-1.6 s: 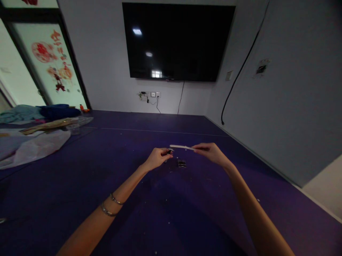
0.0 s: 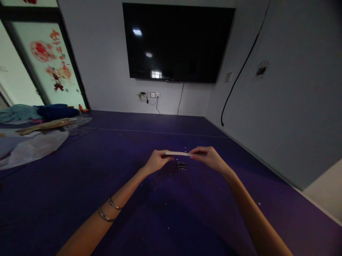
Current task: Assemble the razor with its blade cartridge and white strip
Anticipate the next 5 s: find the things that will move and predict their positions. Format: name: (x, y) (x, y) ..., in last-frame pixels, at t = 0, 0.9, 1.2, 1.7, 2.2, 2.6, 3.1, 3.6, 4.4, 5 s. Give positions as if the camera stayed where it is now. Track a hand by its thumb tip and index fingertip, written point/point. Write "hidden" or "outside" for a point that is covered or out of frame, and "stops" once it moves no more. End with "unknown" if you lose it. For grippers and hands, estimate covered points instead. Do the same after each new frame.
white toothbrush-like strip: (178, 154) (183, 151) (182, 151) (184, 151) (183, 153) (184, 151) (185, 154) (186, 151) (187, 154) (187, 154)
right hand: (192, 156)/(189, 155) (195, 155)/(193, 153) (195, 157)/(193, 155) (197, 157)/(195, 155) (197, 157)/(194, 155) (197, 157)/(195, 155) stops

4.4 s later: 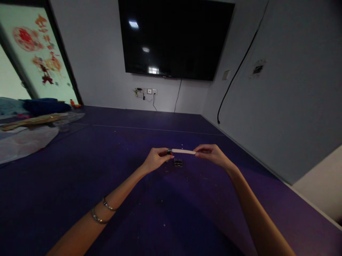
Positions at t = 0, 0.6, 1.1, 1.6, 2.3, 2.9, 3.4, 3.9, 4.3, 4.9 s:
white toothbrush-like strip: (184, 151) (184, 151) (183, 150) (181, 151) (188, 136) (191, 130) (180, 152) (181, 161) (180, 161) (182, 160)
left hand: (173, 157)/(173, 156) (173, 157)/(173, 157) (173, 158)/(173, 157) (173, 158)/(174, 157) (173, 157)/(174, 154) (166, 146)/(169, 148) (167, 148)/(168, 150) (168, 149)/(169, 152) (168, 149)/(169, 152) (169, 151)/(170, 154)
right hand: (196, 155)/(194, 153) (196, 155)/(194, 153) (195, 154)/(193, 152) (194, 154)/(191, 153) (198, 145)/(196, 142) (198, 139)/(194, 137) (187, 163)/(182, 154) (184, 171)/(181, 161) stops

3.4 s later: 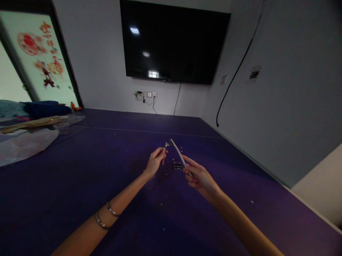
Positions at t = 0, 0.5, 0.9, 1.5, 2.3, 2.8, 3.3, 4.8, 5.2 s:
black and silver razor handle: (165, 150) (166, 152) (166, 151) (167, 153) (168, 154) (164, 153) (167, 161) stops
white toothbrush-like strip: (180, 155) (180, 164) (179, 164) (182, 163) (179, 165) (192, 150) (190, 151) (190, 152) (189, 147)
left hand: (166, 150)/(167, 153) (167, 152)/(169, 155) (167, 151)/(169, 155) (169, 154)/(170, 157) (170, 155)/(171, 158) (165, 153)/(168, 158) (168, 157)/(172, 164) (173, 159)/(171, 160) (171, 154)/(174, 156)
right hand: (186, 166)/(181, 157) (184, 174)/(181, 164) (181, 175)/(179, 165) (182, 175)/(181, 165) (179, 177)/(179, 167) (193, 160)/(189, 155) (198, 155)/(197, 160) (199, 157)/(198, 161) (197, 153)/(197, 157)

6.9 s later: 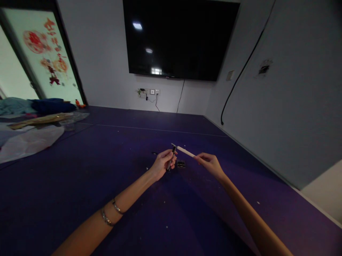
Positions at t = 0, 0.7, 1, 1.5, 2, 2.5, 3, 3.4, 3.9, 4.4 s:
white toothbrush-like strip: (188, 152) (178, 153) (178, 154) (175, 160) (173, 164) (173, 163) (176, 158) (178, 157) (175, 160) (173, 164)
right hand: (195, 157)/(196, 161) (180, 162)/(176, 166) (178, 165)/(175, 169) (175, 171)/(171, 176) (174, 173)/(170, 177) (174, 173)/(169, 177) (174, 171)/(170, 174) (176, 170)/(172, 173) (175, 170)/(171, 174) (173, 173)/(169, 178)

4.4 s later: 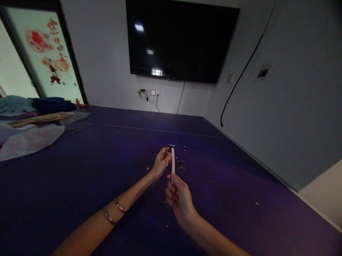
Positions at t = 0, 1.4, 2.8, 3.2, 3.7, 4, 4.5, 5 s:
black and silver razor handle: (169, 152) (164, 170) (165, 172) (165, 173) (165, 171) (165, 170) (166, 164) (165, 159)
white toothbrush-like strip: (173, 164) (178, 153) (178, 158) (177, 158) (178, 158) (179, 156) (191, 149) (178, 171)
left hand: (173, 154)/(172, 151) (167, 167)/(165, 168) (170, 167)/(168, 170) (170, 169)/(169, 170) (171, 167)/(168, 169) (170, 166)/(167, 168) (172, 161)/(168, 162) (171, 157)/(168, 157)
right hand: (174, 173)/(170, 177) (186, 158)/(183, 157) (186, 162)/(182, 161) (185, 162)/(182, 161) (186, 162)/(183, 161) (187, 160)/(184, 158) (191, 148)/(186, 150) (177, 167)/(179, 172)

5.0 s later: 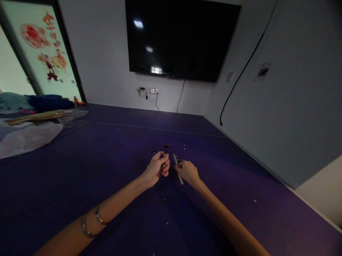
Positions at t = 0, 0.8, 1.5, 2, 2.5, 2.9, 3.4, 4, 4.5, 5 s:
black and silver razor handle: (165, 158) (166, 160) (167, 160) (166, 160) (166, 161) (167, 162) (170, 164) stops
white toothbrush-like strip: (178, 169) (173, 176) stops
dark razor blade cartridge: (180, 161) (180, 161) (179, 159) (179, 159) (179, 156) (179, 154) (174, 152) (171, 154) stops
left hand: (171, 155)/(168, 156) (171, 158)/(169, 157) (171, 159)/(169, 157) (171, 159)/(169, 157) (171, 159)/(169, 157) (172, 163)/(168, 161) (176, 170)/(172, 168) (176, 169)/(171, 168) (177, 170)/(171, 168) (178, 171)/(171, 170)
right hand: (177, 165)/(178, 171) (173, 168)/(176, 173) (182, 162)/(179, 161) (182, 160)/(180, 160) (184, 158)/(179, 156) (184, 156)/(179, 153) (179, 154)/(174, 153) (177, 156)/(172, 154) (178, 157)/(173, 150) (180, 156)/(177, 152)

